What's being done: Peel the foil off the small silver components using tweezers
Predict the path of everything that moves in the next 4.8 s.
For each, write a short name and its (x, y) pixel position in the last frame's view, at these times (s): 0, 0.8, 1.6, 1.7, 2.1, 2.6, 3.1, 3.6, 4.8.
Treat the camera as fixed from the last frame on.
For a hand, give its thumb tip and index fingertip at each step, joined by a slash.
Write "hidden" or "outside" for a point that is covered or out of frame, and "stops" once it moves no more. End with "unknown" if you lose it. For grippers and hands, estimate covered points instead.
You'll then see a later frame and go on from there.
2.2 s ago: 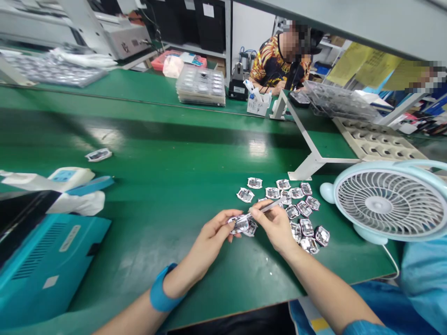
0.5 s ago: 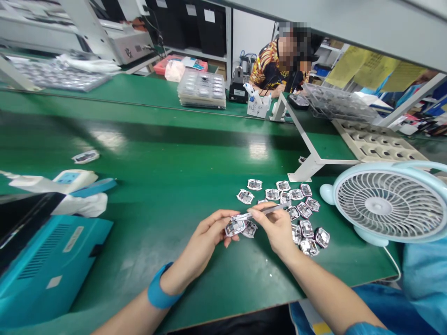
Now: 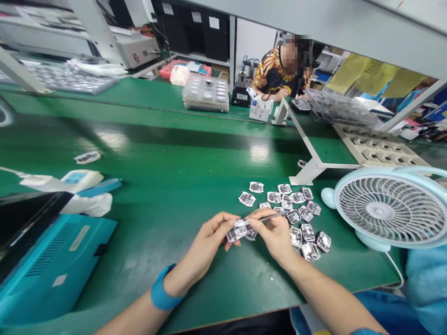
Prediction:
metal tweezers: (265, 218) (268, 222) (263, 218) (262, 221) (261, 221) (265, 224) (268, 220) (265, 220) (265, 235)
small silver component: (238, 232) (235, 233) (238, 233) (238, 235) (237, 232) (237, 231) (236, 229) (233, 229) (224, 209)
left hand: (238, 219)/(242, 223) (238, 221)/(240, 229) (239, 221)/(240, 230) (239, 221)/(240, 231) (238, 220)/(239, 229) (238, 220)/(241, 227) (240, 222)/(243, 223) (243, 223)/(244, 225) (238, 216)/(234, 206)
right hand: (249, 220)/(250, 221) (249, 223)/(248, 225) (250, 220)/(250, 221) (250, 220)/(250, 222) (249, 222)/(248, 224) (249, 224)/(248, 226) (252, 221)/(251, 221) (252, 220)/(250, 223) (250, 237)/(250, 236)

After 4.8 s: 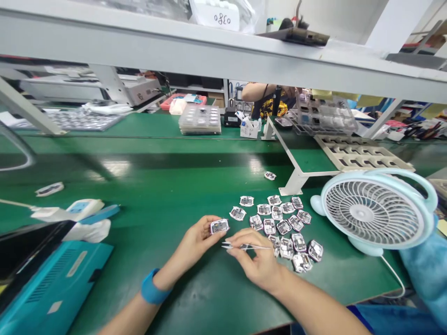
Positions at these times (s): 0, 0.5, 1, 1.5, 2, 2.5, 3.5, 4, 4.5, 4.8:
metal tweezers: (246, 247) (247, 253) (249, 251) (248, 250) (250, 243) (246, 233) (241, 236) (245, 227) (247, 227) (250, 228)
small silver component: (219, 226) (221, 188) (211, 179) stops
small silver component: (270, 175) (270, 175) (270, 175) (264, 172) (222, 203) (188, 242) (193, 246) (201, 243) (206, 240) (208, 239)
left hand: (226, 231)/(223, 222) (226, 189)/(223, 186) (248, 176)/(245, 166) (262, 175)/(261, 169) (240, 201)/(238, 195) (223, 240)/(226, 228) (226, 238)/(235, 230) (224, 235)/(233, 231) (225, 233)/(232, 230) (231, 234)/(234, 232)
right hand: (232, 249)/(230, 249) (231, 256)/(231, 257) (235, 254)/(233, 253) (234, 254)/(232, 253) (238, 241)/(236, 244) (238, 234)/(236, 234) (232, 237)/(231, 237) (238, 226)/(240, 228) (239, 227)/(240, 225) (237, 230)/(238, 229)

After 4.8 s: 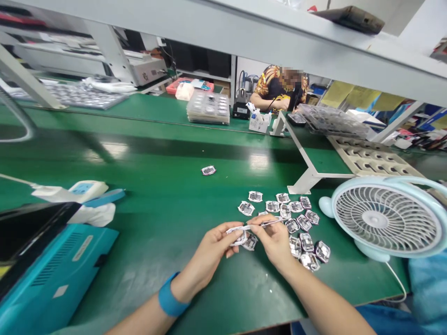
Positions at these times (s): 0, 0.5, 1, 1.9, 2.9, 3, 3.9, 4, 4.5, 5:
left hand: (245, 229)/(246, 227) (241, 224)/(244, 228) (245, 229)/(244, 225) (248, 237)/(245, 225) (244, 237)/(243, 226) (244, 237)/(243, 226) (237, 227)/(239, 225) (237, 227)/(239, 225) (235, 225)/(241, 227) (237, 229)/(242, 227)

